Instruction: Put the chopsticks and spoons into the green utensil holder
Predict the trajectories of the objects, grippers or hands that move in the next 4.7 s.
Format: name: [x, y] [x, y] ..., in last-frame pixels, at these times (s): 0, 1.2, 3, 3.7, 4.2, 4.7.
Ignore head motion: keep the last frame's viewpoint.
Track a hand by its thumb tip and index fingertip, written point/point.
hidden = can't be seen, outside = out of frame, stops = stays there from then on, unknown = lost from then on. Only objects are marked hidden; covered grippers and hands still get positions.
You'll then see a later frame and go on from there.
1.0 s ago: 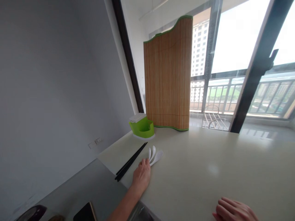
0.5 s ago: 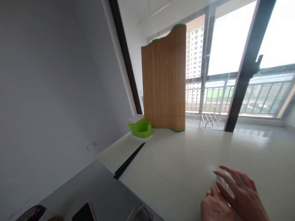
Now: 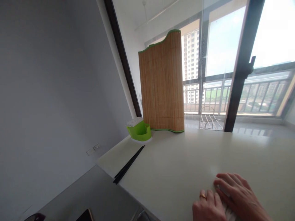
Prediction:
green utensil holder: [139, 131] [139, 131] [138, 130] [158, 135] [182, 140] [225, 150]
pair of black chopsticks: [129, 163] [144, 167] [198, 178] [198, 178] hidden hidden
pair of black chopsticks: [130, 164] [145, 168] [209, 179] stops
pair of black chopsticks: [130, 165] [145, 168] [212, 180] stops
left hand: outside/[213, 191] [142, 171]/[143, 168] [145, 135]/[143, 132] [174, 138]/[173, 139] unknown
right hand: [218, 190]/[216, 185] [209, 203]/[221, 211] unknown

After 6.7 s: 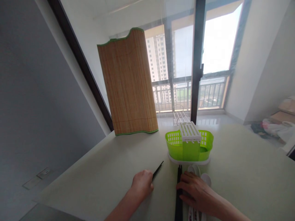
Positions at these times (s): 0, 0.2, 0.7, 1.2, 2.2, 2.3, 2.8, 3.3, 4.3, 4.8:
pair of black chopsticks: hidden [149, 176] [165, 170] [164, 175] [176, 132] [176, 132] stops
pair of black chopsticks: [178, 195] [178, 195] [178, 195] [178, 195] [178, 195] [178, 195] [178, 195] [178, 195] [159, 175] [151, 175]
right hand: [182, 197]/[177, 192] [182, 189]/[176, 182] [163, 183]/[159, 183] [166, 193]/[159, 190] [185, 173]/[180, 173] [185, 173]/[180, 173] [185, 172]/[180, 173] [189, 170]/[185, 169] [185, 176]/[181, 175] [176, 185]/[172, 180]

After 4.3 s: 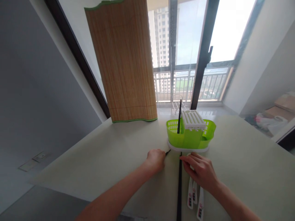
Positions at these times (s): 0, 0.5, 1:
pair of black chopsticks: [158, 161] [152, 161] [164, 152]
left hand: [161, 164]/[163, 161] [160, 149]/[161, 149] [163, 154]/[167, 153]
right hand: [185, 163]/[181, 162] [175, 170]/[171, 166] [164, 165]/[161, 164]

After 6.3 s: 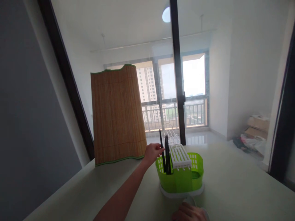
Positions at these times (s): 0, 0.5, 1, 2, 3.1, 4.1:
white soup spoon: hidden hidden hidden [189, 218] [161, 157] [162, 161]
left hand: [164, 149]/[164, 150] [166, 153]/[165, 153] [165, 152]/[164, 152] [183, 208]/[183, 210] [158, 150]/[156, 153] [176, 210]/[177, 216]

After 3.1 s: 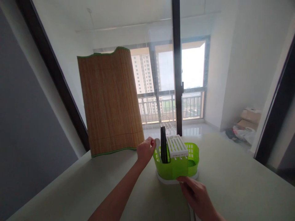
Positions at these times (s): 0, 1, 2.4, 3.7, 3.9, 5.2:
white soup spoon: [191, 207] [191, 207] [167, 197] [158, 150] stops
white soup spoon: [197, 209] [197, 209] [197, 209] [197, 209] [197, 209] [176, 201]
left hand: [155, 141]/[153, 144] [171, 195]/[172, 200] [165, 191]/[163, 190] [152, 156]/[150, 153] [162, 184]/[161, 187] [173, 199]/[173, 200]
right hand: [182, 186]/[178, 183] [192, 181]/[194, 186] [190, 198]/[184, 189] [192, 174]/[191, 176] [195, 179]/[196, 185] [190, 204]/[184, 194]

